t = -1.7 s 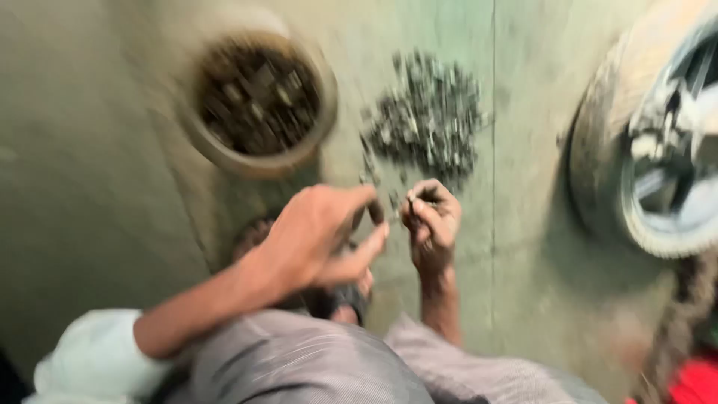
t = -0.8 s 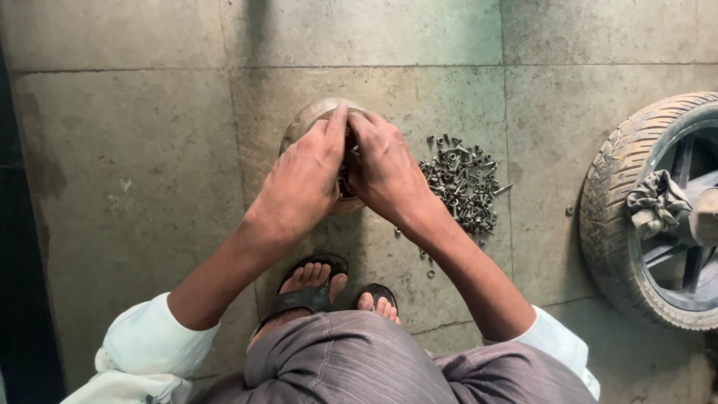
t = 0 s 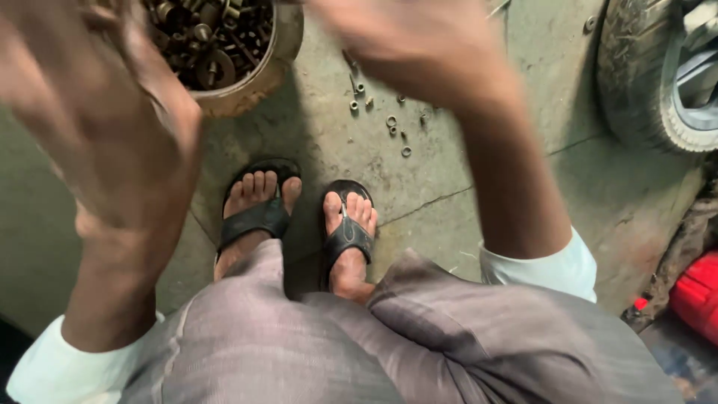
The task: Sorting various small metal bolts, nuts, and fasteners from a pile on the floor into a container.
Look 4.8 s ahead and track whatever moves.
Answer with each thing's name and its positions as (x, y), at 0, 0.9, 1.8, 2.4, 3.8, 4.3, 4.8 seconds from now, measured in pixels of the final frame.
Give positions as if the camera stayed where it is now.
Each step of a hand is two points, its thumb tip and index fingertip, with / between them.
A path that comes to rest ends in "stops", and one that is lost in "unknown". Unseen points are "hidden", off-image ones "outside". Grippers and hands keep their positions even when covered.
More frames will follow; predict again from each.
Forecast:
handful of small dark fasteners: hidden (449, 145) (442, 168) (419, 146) (392, 52) (228, 4) hidden
left hand: (171, 73)/(118, 15) (397, 137)/(404, 126) (367, 125)/(370, 106) (358, 122)/(359, 130) (280, 127)/(289, 96) (107, 47)/outside (126, 45)/outside

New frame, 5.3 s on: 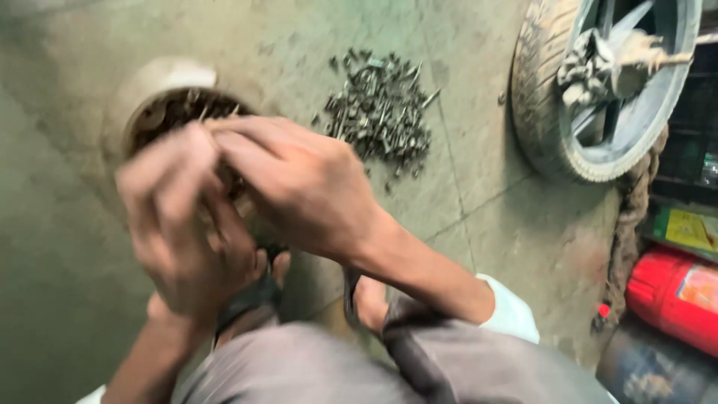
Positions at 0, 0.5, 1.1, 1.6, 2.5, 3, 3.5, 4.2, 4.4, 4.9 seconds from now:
left hand: (217, 172)/(212, 148) (413, 158)/(436, 124) (396, 186)/(427, 153) (389, 184)/(409, 156) (366, 201)/(379, 172) (351, 223)/(363, 190) (340, 207)/(358, 178) (380, 179)/(383, 161) (381, 178)/(377, 173) (358, 171)/(368, 174)
right hand: (246, 159)/(229, 125) (461, 154)/(462, 147) (514, 85)/(519, 77) (509, 124)/(513, 115) (429, 110)/(425, 109) (399, 91)/(402, 84) (414, 179)/(420, 167) (427, 169)/(422, 171) (394, 181)/(398, 172) (417, 168)/(412, 161)

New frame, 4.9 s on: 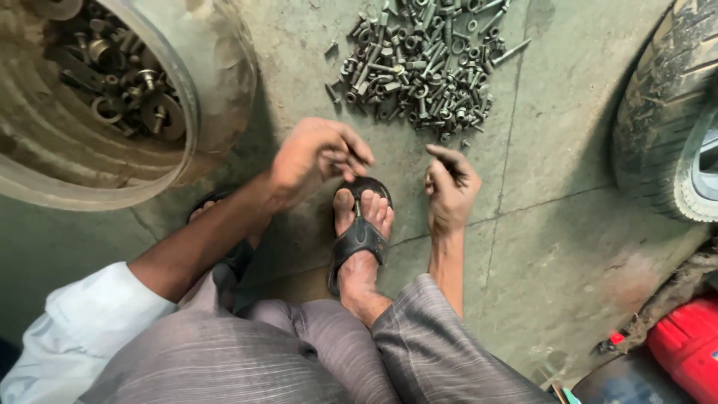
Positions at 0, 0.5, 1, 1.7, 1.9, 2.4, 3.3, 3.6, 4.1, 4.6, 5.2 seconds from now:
long steel bolt: hidden hidden hidden hidden (377, 108) (385, 139) (301, 208) (247, 252) hidden hidden (37, 39)
left hand: (351, 148)/(364, 157) (341, 108)/(344, 85) (361, 107)/(371, 63) (350, 126)/(377, 83) (343, 140)/(358, 114) (382, 153)/(376, 137) (308, 213)/(308, 187) (175, 343)/(98, 323) outside (24, 128)/outside (328, 179)/(357, 152)
right hand: (438, 162)/(435, 150) (366, 114)/(373, 77) (425, 101)/(441, 70) (400, 94)/(418, 54) (398, 119)/(408, 105) (403, 149)/(413, 136) (241, 119)/(216, 40) (419, 107)/(418, 46) (63, 252)/outside (213, 155)/(162, 126) (504, 91)/(512, 69)

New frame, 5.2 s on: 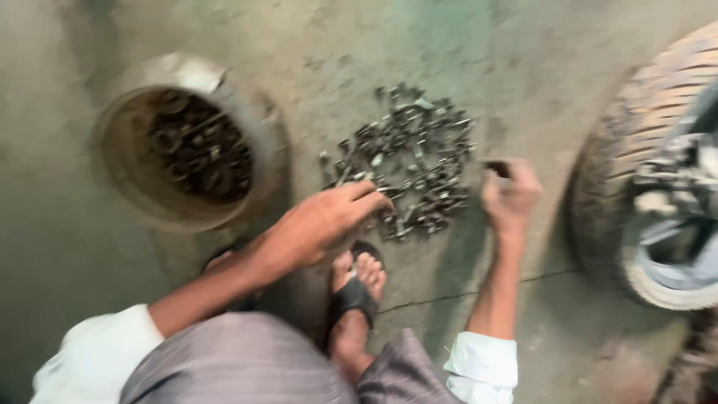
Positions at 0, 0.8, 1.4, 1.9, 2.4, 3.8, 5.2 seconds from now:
left hand: (362, 229)/(384, 211) (304, 233)/(323, 228) (340, 199)/(335, 188) (334, 194)/(334, 183) (294, 199)/(295, 225) (316, 198)/(312, 197) (305, 207)/(306, 198)
right hand: (489, 180)/(493, 166) (377, 234)/(383, 228) (391, 243)/(388, 239) (399, 240)/(392, 230) (356, 208)/(360, 196) (346, 199)/(349, 189) (334, 211)/(340, 196)

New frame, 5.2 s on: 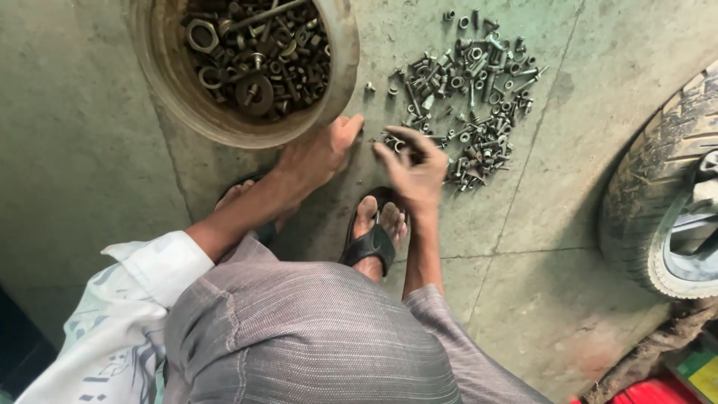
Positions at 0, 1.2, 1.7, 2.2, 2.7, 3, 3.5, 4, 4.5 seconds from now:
handful of fasteners with large washer: hidden hidden hidden hidden hidden hidden (469, 161) (493, 185) (481, 180)
left hand: (352, 138)/(355, 126) (435, 193)/(447, 160) (254, 22)/(255, 18) (246, 146)/(240, 113) unknown
right hand: (384, 146)/(393, 130) (504, 129)/(484, 118) (470, 115)/(471, 51) (460, 167)/(500, 141) (457, 166)/(475, 132) (459, 167)/(475, 145) (514, 198)/(525, 181) (468, 175)/(481, 178) (471, 169)/(483, 153)

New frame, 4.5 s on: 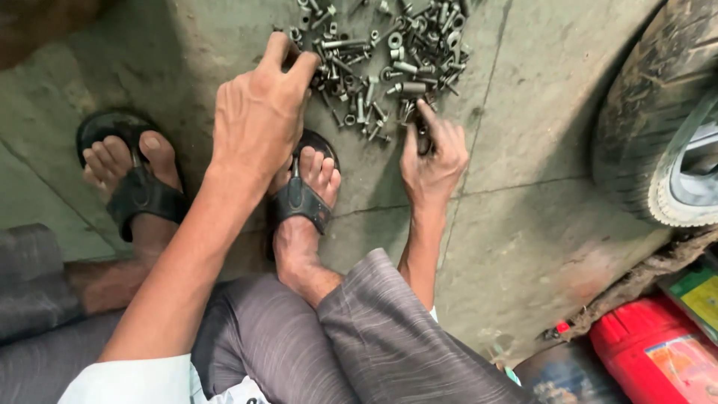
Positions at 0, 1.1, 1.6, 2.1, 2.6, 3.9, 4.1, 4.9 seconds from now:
handful of fasteners with large washer: (424, 140) (527, 154) (441, 181) (448, 184) (439, 178) (427, 175) (434, 163) (424, 170)
handful of nuts and bolts: hidden hidden hidden hidden (352, 180) (266, 103) (257, 115) (261, 107)
left hand: (306, 91)/(309, 67) (445, 118)/(437, 117) (356, 142)/(369, 169) (421, 154)/(422, 145) (359, 145)/(378, 180) (277, 91)/(272, 83) (251, 65)/(263, 107) (264, 81)/(262, 85)
right hand: (412, 126)/(423, 104) (545, 121)/(544, 120) (422, 154)/(429, 151) (430, 165)/(441, 155) (429, 169)/(429, 154) (444, 144)/(438, 145) (412, 138)/(416, 135) (441, 174)/(436, 151)

